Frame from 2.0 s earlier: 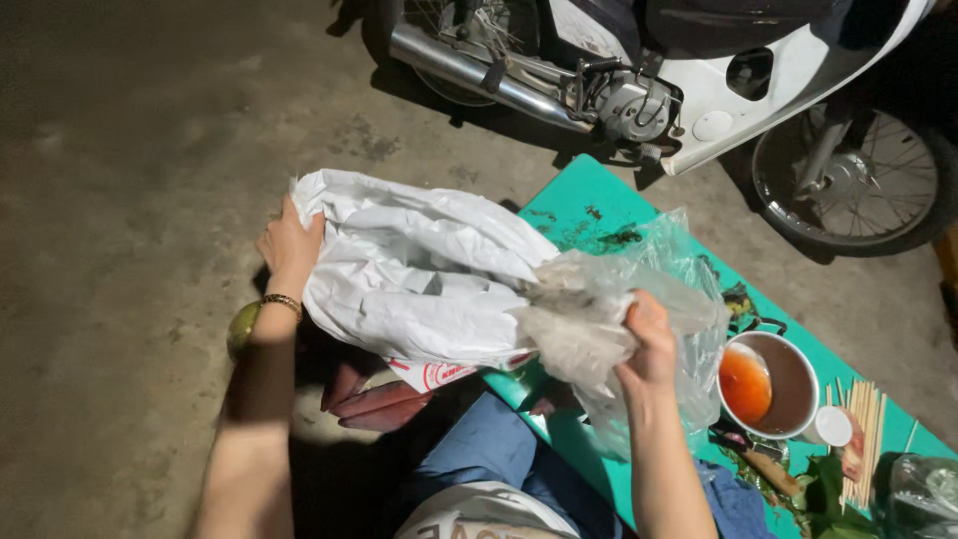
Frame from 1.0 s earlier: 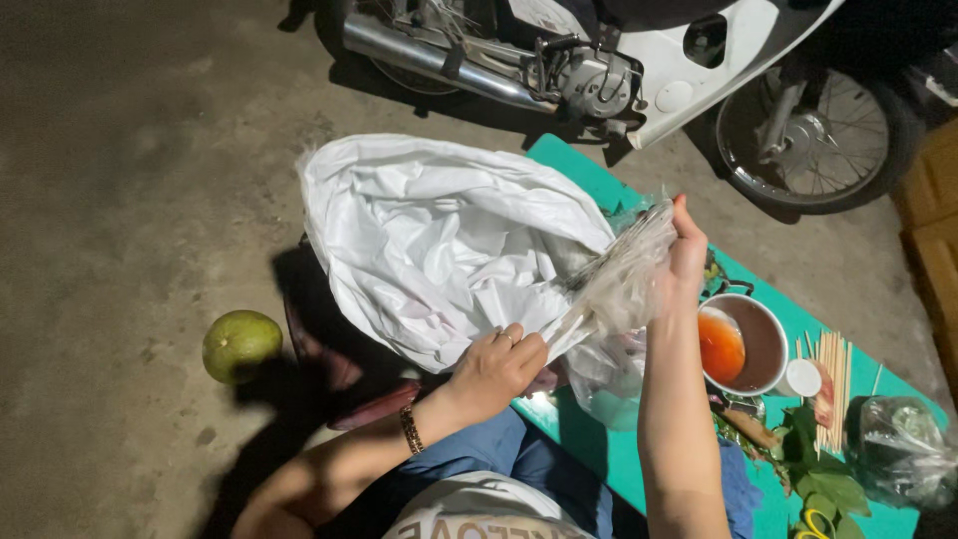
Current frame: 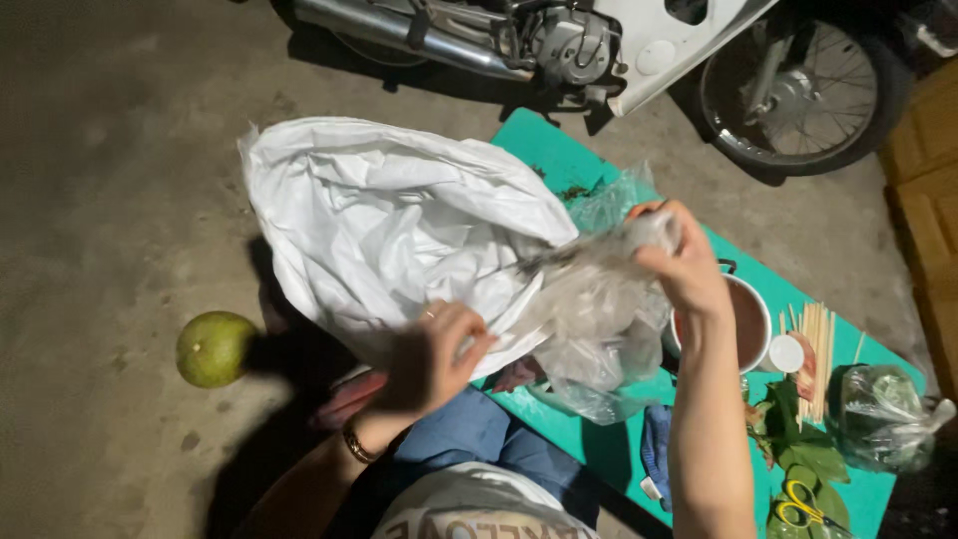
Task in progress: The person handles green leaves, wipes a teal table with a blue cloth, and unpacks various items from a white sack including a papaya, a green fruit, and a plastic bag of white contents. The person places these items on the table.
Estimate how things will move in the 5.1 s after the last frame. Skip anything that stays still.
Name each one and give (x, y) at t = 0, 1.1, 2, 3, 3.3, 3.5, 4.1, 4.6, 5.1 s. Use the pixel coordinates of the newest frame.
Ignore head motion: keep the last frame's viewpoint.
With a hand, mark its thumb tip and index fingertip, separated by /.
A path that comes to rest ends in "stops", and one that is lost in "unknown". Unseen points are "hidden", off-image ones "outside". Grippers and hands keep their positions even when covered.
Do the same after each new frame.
white woven sack: (407, 240) (400, 237) (432, 268) (475, 226) (472, 250) (463, 246) (407, 226) (395, 242) (411, 234)
translucent plastic bag of white contents: (599, 307) (595, 302) (611, 323) (575, 328) (573, 332) (575, 324) (570, 304) (555, 318) (556, 333)
left hand: (496, 341)/(479, 332) (453, 277)/(453, 259) (507, 330)/(515, 280) (471, 366)/(493, 366) (521, 338)/(525, 307) (551, 277)/(565, 240) (410, 202)/(411, 169) (413, 219)/(417, 195) (475, 249)/(473, 190)
right hand: (636, 254)/(650, 237) (640, 268)/(643, 234) (507, 273)/(521, 288) (536, 247)/(541, 232) (524, 260)/(518, 253) (520, 268)/(515, 254) (545, 327)/(551, 322) (530, 377)/(529, 366) (515, 312)/(533, 296)

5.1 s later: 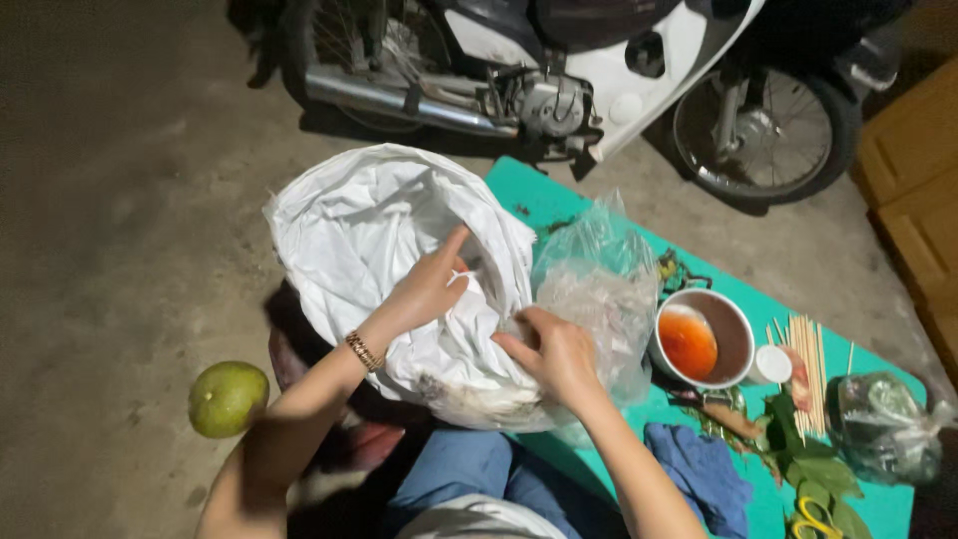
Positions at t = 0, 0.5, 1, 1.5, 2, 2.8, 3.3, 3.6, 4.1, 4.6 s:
white woven sack: (404, 269) (411, 240) (394, 267) (369, 231) (384, 263) (410, 271) (377, 258) (365, 271) (444, 217) (445, 212)
translucent plastic bag of white contents: (546, 352) (525, 314) (509, 363) (556, 324) (561, 318) (563, 351) (554, 341) (552, 340) (565, 352) (549, 343)
left hand: (464, 279)/(459, 225) (371, 243)/(378, 228) (487, 312)/(509, 264) (291, 102)/(268, 120) (365, 138)/(342, 155) (518, 302)/(522, 250) (482, 277)/(485, 240) (469, 266)/(472, 226) (520, 285)/(485, 230) (460, 305)/(494, 259)
right hand: (504, 334)/(520, 318) (562, 276)/(571, 277) (523, 361)/(517, 336) (602, 349)/(604, 332) (457, 293)/(453, 253) (550, 260)/(548, 257) (620, 246)/(621, 246) (572, 249)/(598, 206) (561, 214)/(561, 235) (586, 221)/(582, 229)

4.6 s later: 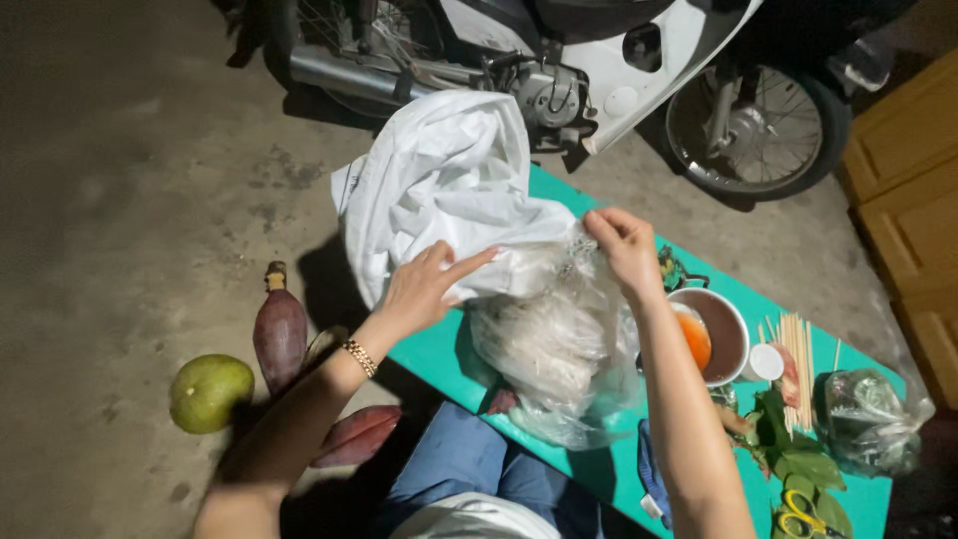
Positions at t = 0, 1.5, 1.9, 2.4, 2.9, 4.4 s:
white woven sack: (446, 202) (414, 259) (407, 259) (344, 252) (355, 242) (372, 261)
translucent plastic bag of white contents: (546, 337) (554, 356) (545, 356) (546, 356) (558, 318) (566, 322)
left hand: (458, 296)/(494, 251) (466, 177)/(466, 183) (416, 134)/(412, 155) (267, 102)/(285, 126) (283, 113)/(300, 125) (413, 172)/(388, 188)
right hand: (587, 215)/(583, 223) (563, 293)/(576, 271) (525, 311)/(528, 302) (530, 326)/(540, 297) (478, 322)/(485, 288) (455, 293)/(474, 250)

